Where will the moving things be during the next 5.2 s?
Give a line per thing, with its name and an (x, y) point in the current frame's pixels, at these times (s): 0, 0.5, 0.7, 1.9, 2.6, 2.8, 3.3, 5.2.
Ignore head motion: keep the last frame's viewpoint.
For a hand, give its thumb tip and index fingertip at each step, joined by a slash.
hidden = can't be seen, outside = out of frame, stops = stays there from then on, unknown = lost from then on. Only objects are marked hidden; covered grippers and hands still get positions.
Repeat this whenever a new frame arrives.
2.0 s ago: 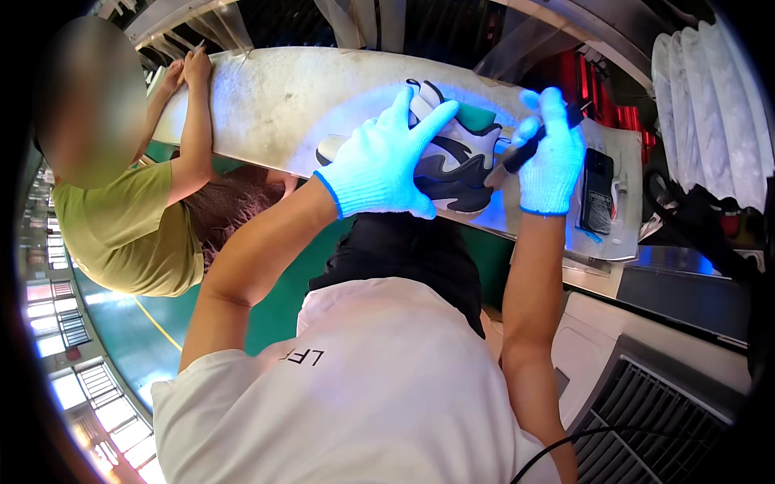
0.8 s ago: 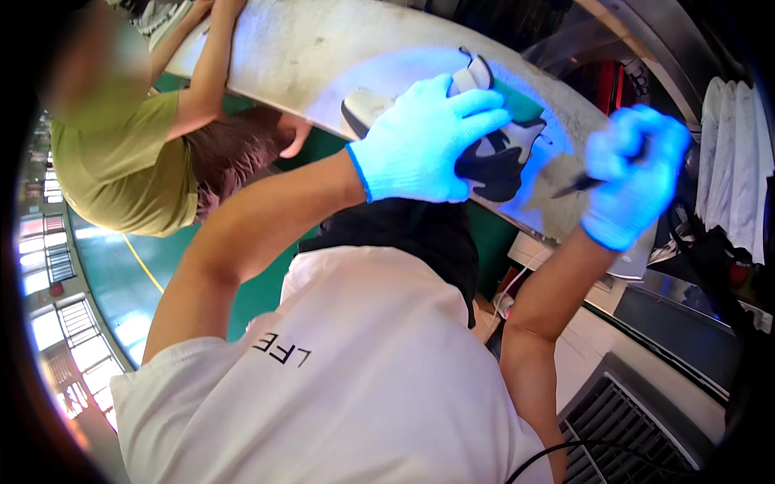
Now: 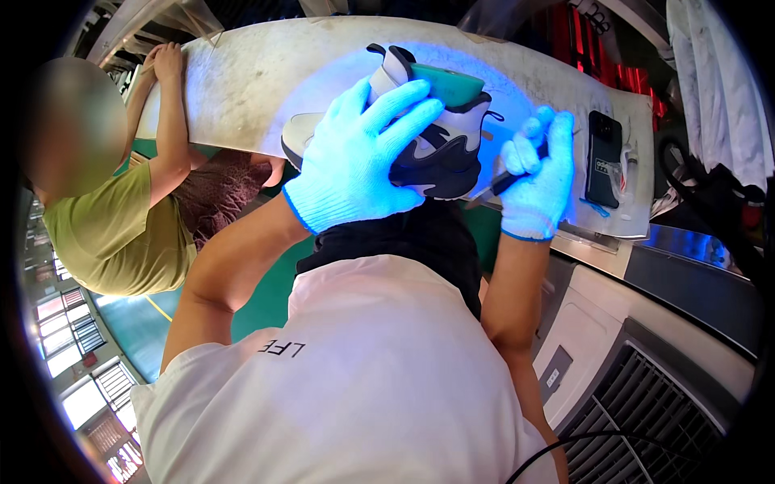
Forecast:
grey and black sneaker with pink tread on a green last: (412, 133) (408, 133) (410, 131) (400, 145) (385, 175) (383, 186) (378, 195) (390, 93)
black-handled knife tool: (511, 179) (509, 129) (508, 137) (486, 172) (473, 184) (472, 183) (447, 154) (457, 147)
left hand: (407, 185)/(439, 106) (403, 189)/(430, 108) (400, 187)/(426, 105) (401, 207)/(424, 143) (380, 219)/(363, 157) (378, 232)/(364, 176) (406, 226)/(381, 180) (357, 132)/(373, 55)
right hand: (569, 119)/(544, 108) (526, 76)/(510, 87) (548, 75)/(528, 90) (496, 124)/(487, 129) (483, 137)/(472, 141) (463, 139)/(458, 142) (416, 156)/(420, 165) (442, 150)/(460, 151)

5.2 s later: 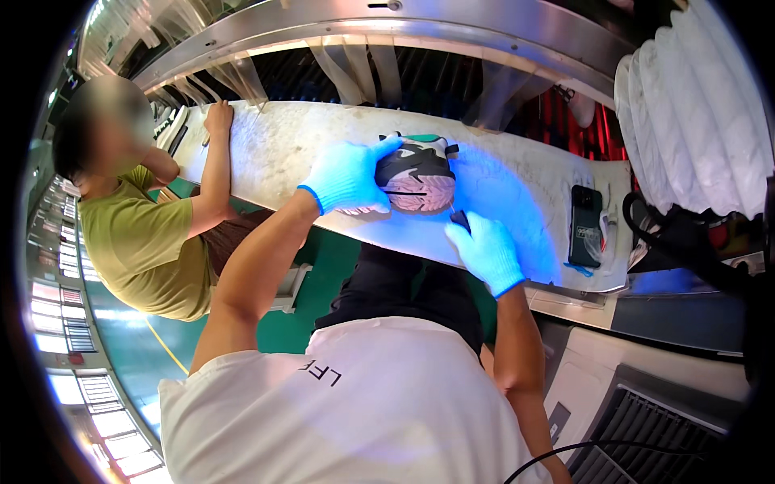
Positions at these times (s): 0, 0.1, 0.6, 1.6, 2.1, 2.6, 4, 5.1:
grey and black sneaker with pink tread on a green last: (409, 175) (411, 176) (396, 212) hidden hidden hidden hidden hidden
black-handled knife tool: (461, 223) (500, 204) (526, 217) stops
grey and white sneaker upper on a green last: hidden hidden hidden hidden hidden (549, 145) (382, 203) (384, 209)
black shoe sole with pink tread: hidden hidden outside outside outside outside outside (465, 213)
left hand: (382, 206)/(398, 142) (385, 206)/(397, 142) (368, 234)/(380, 196) (395, 223)/(391, 199) (396, 221)/(388, 201) (407, 220)/(396, 184) (398, 232)/(365, 181) (376, 257)/(388, 252)
right hand: (449, 225)/(465, 226) (484, 211)/(502, 209) (407, 245)/(415, 207) (508, 82)/(517, 80) (588, 120)/(597, 124) (553, 171)/(545, 167) outside (463, 279)/(472, 259)

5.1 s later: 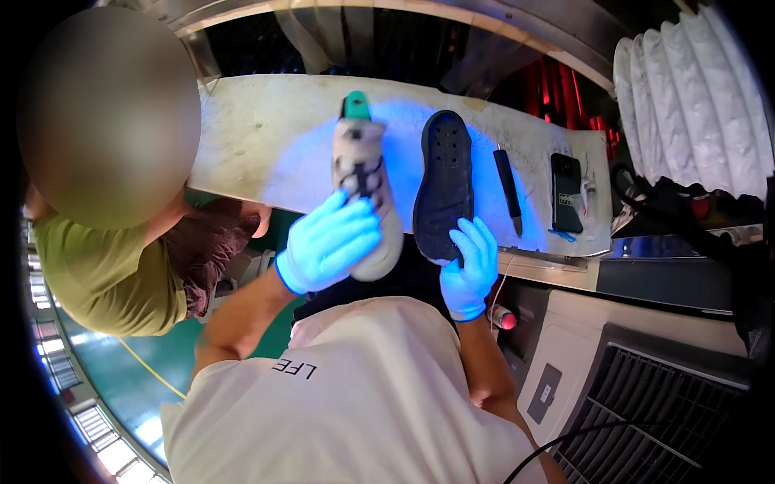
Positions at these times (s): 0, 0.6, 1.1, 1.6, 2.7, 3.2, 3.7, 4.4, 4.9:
grey and white sneaker upper on a green last: (363, 188) (417, 200) (397, 238) (394, 238) (397, 240) (400, 222) (384, 205) (368, 211) (365, 205)
black shoe sole with pink tread: (444, 185) (450, 270) (405, 319) (404, 323) (401, 340) (385, 311) (359, 285) (362, 270) (361, 269)
left hand: (358, 241)/(374, 235) (420, 261)/(414, 249) (409, 338)/(371, 316) (413, 340)/(374, 328) (381, 343)/(387, 285) (367, 331)/(377, 269) (342, 308)/(350, 249) (336, 284)/(340, 226) (326, 281)/(332, 228)
right hand: (447, 253)/(458, 233) (464, 276)/(486, 241) (403, 328)/(433, 313) (406, 323)/(435, 320) (360, 335)/(410, 269) (346, 312)/(394, 240) (321, 294)/(364, 227) (337, 284)/(392, 238) (337, 280)/(383, 232)

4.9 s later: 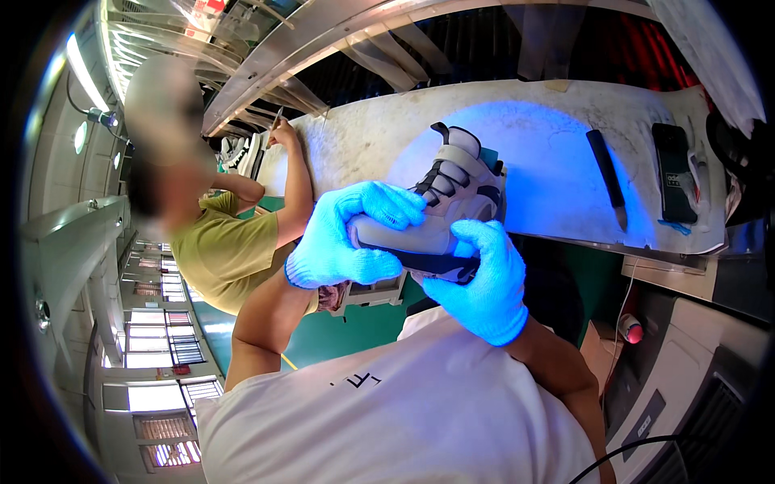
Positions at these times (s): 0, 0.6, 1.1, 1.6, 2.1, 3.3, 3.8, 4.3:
grey and white sneaker upper on a green last: (436, 203) (432, 186) (430, 193) (434, 188) (429, 181) (444, 189) (447, 182) (433, 182)
black shoe sole with pink tread: (434, 263) (421, 240) (413, 246) (417, 239) (416, 231) (430, 238) (436, 229) (429, 228)
left hand: (396, 271)/(402, 225) (386, 252)/(382, 203) (377, 222)/(392, 204) (387, 259)/(393, 195) (377, 250)/(387, 194) (409, 266)/(420, 176) (405, 236)/(425, 197) (396, 229)/(406, 146)
right hand: (421, 274)/(456, 228) (402, 254)/(438, 203) (402, 251)/(429, 201) (416, 254)/(442, 200) (418, 246)/(447, 194) (419, 258)/(457, 199) (437, 253)/(467, 194) (431, 250)/(461, 194)

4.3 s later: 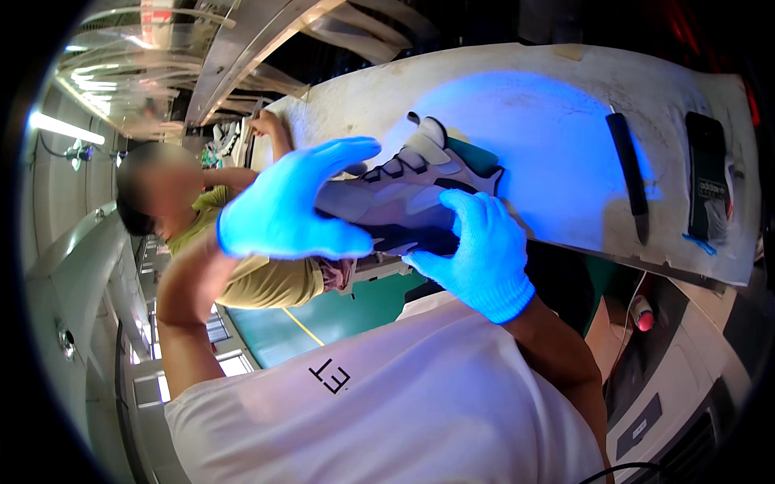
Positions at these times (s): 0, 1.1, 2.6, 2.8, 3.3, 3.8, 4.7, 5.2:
grey and white sneaker upper on a green last: (408, 184) (430, 178) (402, 265) (387, 270) (470, 286) (492, 286) (515, 300) (505, 308)
black shoe sole with pink tread: (406, 238) (394, 239) (391, 321) (373, 337) (426, 281) (471, 375) (491, 384) (476, 385)
left hand: (362, 251)/(372, 144) (433, 221)/(393, 177) (426, 352)/(399, 309) (396, 353)/(371, 329) (438, 392)/(444, 381) (479, 399)/(486, 380) (509, 407)/(519, 389) (502, 401)/(496, 390)
right hand: (414, 254)/(445, 193) (408, 251)/(434, 191) (362, 337)/(379, 285) (358, 352)/(369, 302) (422, 392)/(462, 346) (464, 394)/(510, 353) (498, 404)/(532, 382) (501, 404)/(510, 392)

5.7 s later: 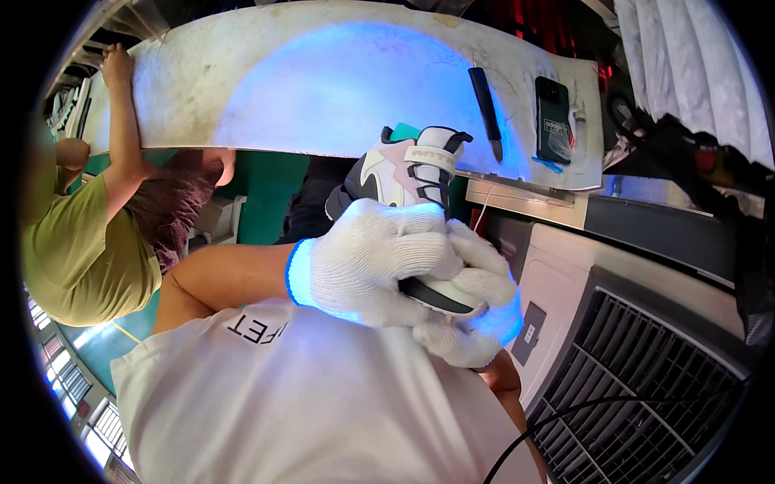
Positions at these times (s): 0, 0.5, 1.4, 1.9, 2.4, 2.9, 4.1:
grey and white sneaker upper on a green last: (409, 194) (381, 149) (390, 136) (378, 97) (372, 88) (376, 91) (376, 79)
black shoe sole with pink tread: (414, 290) (375, 243) (393, 227) (415, 175) (391, 154) (378, 154) (386, 142)
left hand: (429, 305)/(443, 274) (386, 280)/(424, 191) (393, 251)/(399, 195) (417, 182)/(422, 132) (388, 172)/(412, 128) (370, 162)/(374, 134) (375, 159)/(402, 112)
right hand: (415, 317)/(456, 271) (373, 307)/(409, 205) (387, 265)/(381, 231) (400, 203)/(429, 143) (395, 175)/(420, 129) (387, 176)/(421, 122) (389, 167)/(417, 108)

